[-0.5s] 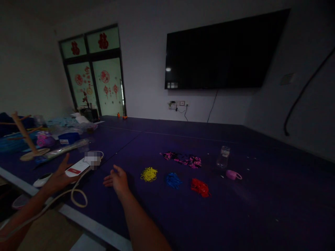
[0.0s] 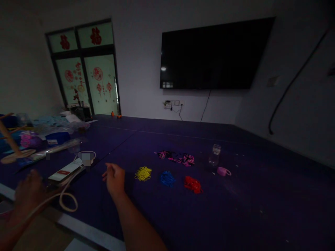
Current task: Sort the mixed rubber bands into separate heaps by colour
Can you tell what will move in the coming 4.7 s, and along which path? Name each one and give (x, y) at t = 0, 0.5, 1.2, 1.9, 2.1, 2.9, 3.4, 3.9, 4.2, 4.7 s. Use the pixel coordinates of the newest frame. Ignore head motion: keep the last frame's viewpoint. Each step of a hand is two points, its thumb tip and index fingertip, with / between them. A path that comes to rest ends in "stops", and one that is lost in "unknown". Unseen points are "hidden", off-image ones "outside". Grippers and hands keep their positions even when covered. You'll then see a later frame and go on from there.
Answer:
right hand: (109, 164)/(104, 166) (146, 137)/(140, 143) (198, 160)/(193, 159) (198, 163)/(191, 160) (199, 165)/(191, 162) (196, 163)/(190, 161) (195, 164)/(188, 162) (193, 163)/(188, 163) (195, 161)/(190, 160) (198, 160)/(192, 158)

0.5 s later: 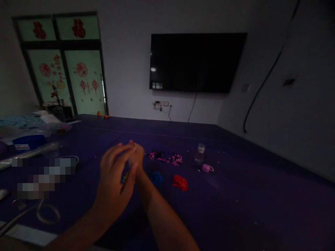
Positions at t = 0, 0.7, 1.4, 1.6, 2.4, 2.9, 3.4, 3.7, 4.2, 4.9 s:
left hand: (134, 165)/(138, 148) (144, 144)/(144, 145) (144, 154)/(147, 155) (143, 156)/(147, 156) (143, 156)/(145, 157) (141, 152)/(141, 153) stops
right hand: (134, 138)/(128, 145) (185, 159)/(180, 158) (185, 162)/(179, 160) (186, 163)/(179, 161) (183, 162)/(178, 161) (183, 163)/(177, 162) (180, 162)/(176, 162) (183, 161)/(178, 160) (185, 159)/(180, 158) (184, 162)/(179, 159)

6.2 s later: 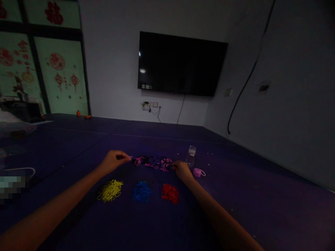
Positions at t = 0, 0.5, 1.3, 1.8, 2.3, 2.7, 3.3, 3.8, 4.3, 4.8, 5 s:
pink rubber band: (130, 158) (117, 213) (110, 226) (113, 222) stops
small clump of pink rubber bands: hidden (173, 167) (171, 167) (175, 163) (126, 204) (117, 218) (116, 216) stops
pink rubber band: hidden hidden hidden hidden (177, 169) (177, 169) hidden hidden (179, 172) (178, 170) (136, 184)
left hand: (131, 160)/(130, 161) (113, 231)/(115, 223) (118, 222)/(111, 213) (112, 241)/(104, 223) (114, 229)/(106, 213) (112, 238)/(110, 212) (120, 225)/(126, 220) (118, 240)/(119, 218) (125, 238)/(120, 221) (112, 241)/(107, 213) (113, 221)/(107, 214)
right hand: (175, 168)/(170, 166) (178, 169)/(170, 166) (177, 170)/(170, 168) (182, 169)/(174, 164) (137, 205)/(125, 207) (127, 211)/(116, 218) (181, 168)/(178, 170) (178, 166)/(176, 166) (180, 168)/(180, 168) (177, 167)/(178, 169) (147, 177)/(147, 180)

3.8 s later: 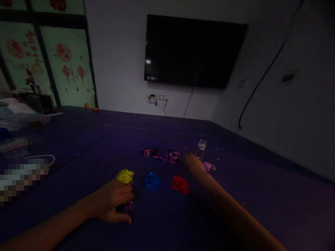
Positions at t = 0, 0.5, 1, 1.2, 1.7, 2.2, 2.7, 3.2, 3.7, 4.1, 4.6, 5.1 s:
pink rubber band: hidden (188, 165) (188, 164) (149, 175) (135, 194) hidden hidden hidden hidden hidden hidden hidden
left hand: (133, 224)/(132, 204) (139, 222)/(134, 207) (127, 224)/(121, 199) (127, 207)/(121, 200) (125, 193)/(122, 197) (129, 190)/(123, 197) stops
right hand: (186, 160)/(184, 160) (188, 162)/(188, 162) (185, 161)/(186, 162) (157, 169)/(157, 172) (141, 198)/(130, 200) (177, 149)/(170, 148) (180, 161)/(174, 159) (174, 162)/(170, 162) (174, 160)/(170, 161) (171, 156)/(169, 158) stops

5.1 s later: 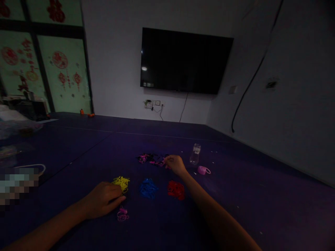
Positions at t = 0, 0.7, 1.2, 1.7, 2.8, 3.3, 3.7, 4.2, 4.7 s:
bunch of pink rubber bands: (165, 163) (164, 163) (165, 163) (164, 163) (170, 162) (167, 162) (168, 161) (131, 195) (121, 213)
right hand: (165, 161)/(164, 162) (165, 164)/(162, 166) (166, 165)/(164, 164) (165, 166)/(163, 166) (171, 168)/(170, 167) (169, 165)/(166, 166) (172, 165)/(167, 165) (135, 192)/(129, 197) (130, 206)/(119, 208)

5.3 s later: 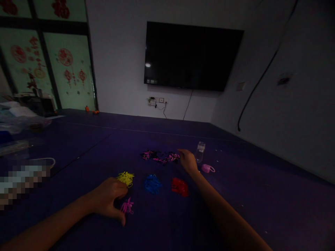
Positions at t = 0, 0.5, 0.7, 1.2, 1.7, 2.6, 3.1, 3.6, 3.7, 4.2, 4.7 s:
left hand: (127, 227)/(118, 202) (130, 207)/(119, 201) (130, 205)/(119, 202) (130, 201)/(119, 201) stops
right hand: (182, 155)/(176, 150) (181, 161)/(175, 162) (183, 160)/(178, 160) (183, 160)/(177, 158) (183, 161)/(177, 161) (180, 162)/(174, 160) (179, 163)/(172, 162) (181, 162)/(173, 154) (182, 162)/(174, 152) (177, 163)/(169, 156) (177, 163)/(168, 155)

